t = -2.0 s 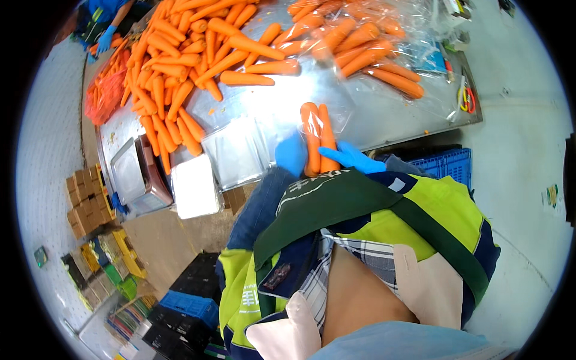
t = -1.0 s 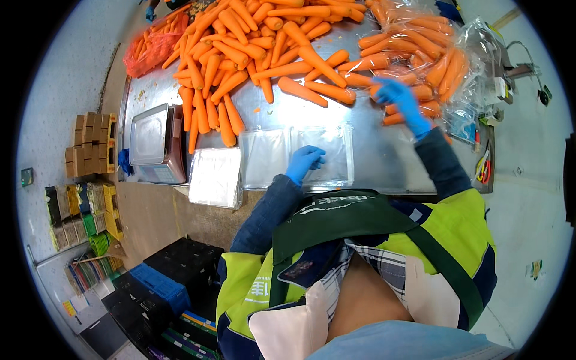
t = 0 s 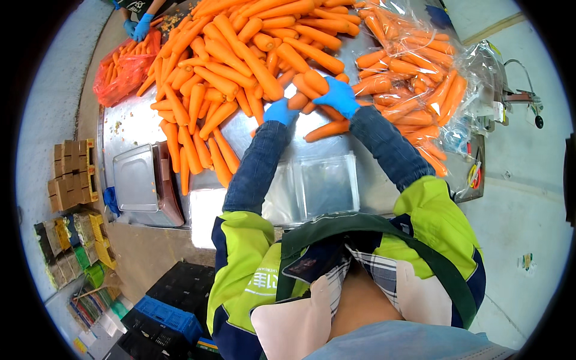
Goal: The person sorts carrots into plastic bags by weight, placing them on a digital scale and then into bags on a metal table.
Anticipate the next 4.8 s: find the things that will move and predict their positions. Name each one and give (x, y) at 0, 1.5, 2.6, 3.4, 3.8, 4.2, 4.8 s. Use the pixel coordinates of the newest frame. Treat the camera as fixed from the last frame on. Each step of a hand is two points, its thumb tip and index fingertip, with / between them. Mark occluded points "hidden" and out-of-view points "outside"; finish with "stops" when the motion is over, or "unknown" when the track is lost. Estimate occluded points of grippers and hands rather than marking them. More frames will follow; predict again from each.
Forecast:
bunch of carrots: (311, 88) (145, 174) (321, 198) (366, 167) (356, 152) (344, 168) (348, 165)
left hand: (298, 111)/(290, 107) (101, 177)/(109, 174) (306, 220)/(309, 194) (262, 72)/(250, 68) (244, 57)/(230, 55) (247, 56)/(231, 60) (257, 58)/(253, 64)
right hand: (314, 97)/(319, 78) (299, 161)/(298, 146) (320, 221)/(296, 181) (376, 169)/(359, 156) (365, 156)/(350, 143) (350, 175)/(333, 161) (354, 175)/(343, 157)

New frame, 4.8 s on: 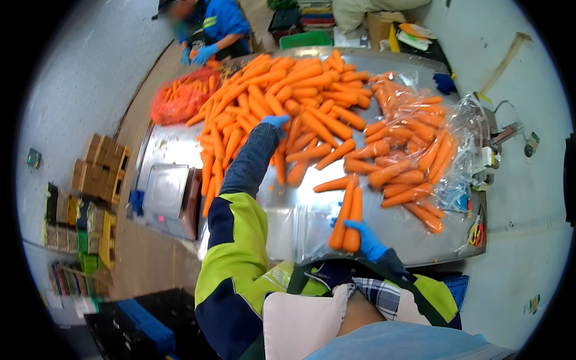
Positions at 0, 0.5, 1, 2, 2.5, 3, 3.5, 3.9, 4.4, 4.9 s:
bunch of carrots: (347, 217) (346, 215) (363, 220) (354, 249) (405, 201) (421, 152) stops
clear plastic bag: hidden (322, 233) (327, 234) (353, 244) (414, 190) (426, 152) stops
bunch of carrots: hidden hidden hidden hidden hidden (267, 122) (266, 137) (312, 179) (376, 225) (367, 239)
left hand: (290, 118)/(287, 123) (335, 234)/(324, 234) (342, 233)/(330, 232) (340, 261)/(337, 259) (412, 171)/(415, 184) (289, 168)/(285, 165) (257, 135)/(261, 135) (314, 184)/(304, 176) (353, 241)/(339, 234) (343, 235)/(341, 233)
right hand: (347, 221)/(343, 208) (344, 220)/(339, 209) (366, 236)/(366, 210) (359, 261)/(354, 262) (466, 166)/(456, 163) (327, 148)/(324, 141) (261, 131)/(266, 128) (315, 177)/(312, 175) (373, 238)/(380, 210) (370, 249)/(360, 220)

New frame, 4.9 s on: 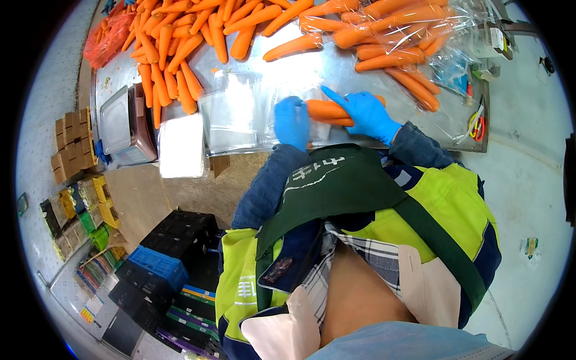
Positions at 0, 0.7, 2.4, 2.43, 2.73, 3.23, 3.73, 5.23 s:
bunch of carrots: (340, 111) (318, 130) (391, 6) stops
clear plastic bag: (290, 112) (315, 123) (398, 5) stops
bunch of carrots: hidden hidden outside outside outside (266, 37) (272, 58) (320, 108)
left hand: (309, 108)/(306, 105) (304, 135)/(299, 132) (231, 56)/(235, 58) (228, 55)/(232, 56) (218, 47)/(222, 48) outside (269, 82)/(262, 74) (306, 116)/(306, 101)
right hand: (346, 124)/(328, 88) (333, 131)/(325, 130) (217, 2)/outside (211, 2)/outside (218, 2)/outside (285, 36)/(265, 40) (278, 65)/(279, 59) (318, 121)/(321, 80)

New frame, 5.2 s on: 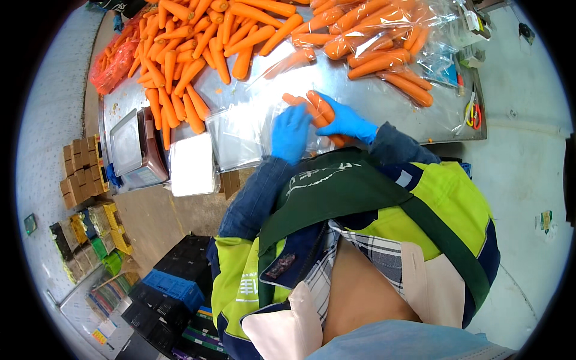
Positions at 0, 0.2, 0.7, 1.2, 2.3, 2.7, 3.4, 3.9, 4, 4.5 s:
bunch of carrots: (320, 117) (316, 121) (316, 131) (328, 28) (359, 26) stops
clear plastic bag: (290, 117) (309, 111) (310, 125) (336, 29) (365, 26) stops
clear plastic bag: hidden hidden hidden (313, 114) (320, 109) (317, 109) (298, 125) stops
pair of carrots: hidden hidden hidden hidden (250, 51) (250, 51) (250, 51) (244, 52) (247, 25) (263, 20)
left hand: (308, 126)/(305, 112) (297, 116)/(280, 105) (294, 138)/(293, 140) outside (304, 112)/(285, 82) (299, 96)/(289, 65) (216, 132)/(203, 104) (225, 63)/(213, 54) (228, 53)/(217, 44) (261, 31)/(254, 25)
right hand: (319, 130)/(317, 91) (307, 126)/(307, 111) (328, 118)/(317, 129) outside (335, 103)/(332, 73) (320, 104)/(323, 72) (339, 88)/(336, 71) (254, 47)/(250, 38) (248, 24)/(254, 12) (267, 25)/(266, 0)

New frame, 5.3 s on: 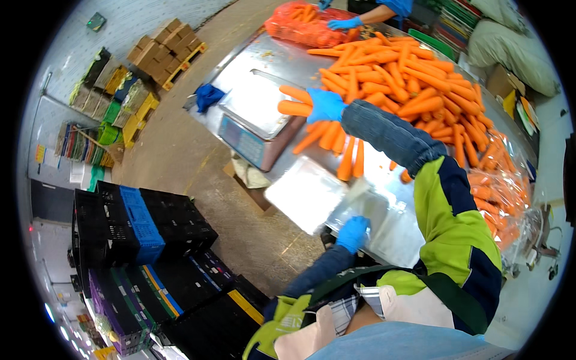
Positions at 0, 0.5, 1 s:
clear plastic bag: (383, 225) (394, 222) (385, 224)
pair of carrots: (301, 102) (277, 101) (260, 109)
right hand: (309, 120)/(308, 94) (290, 83)/(291, 77) (260, 122)/(264, 105)

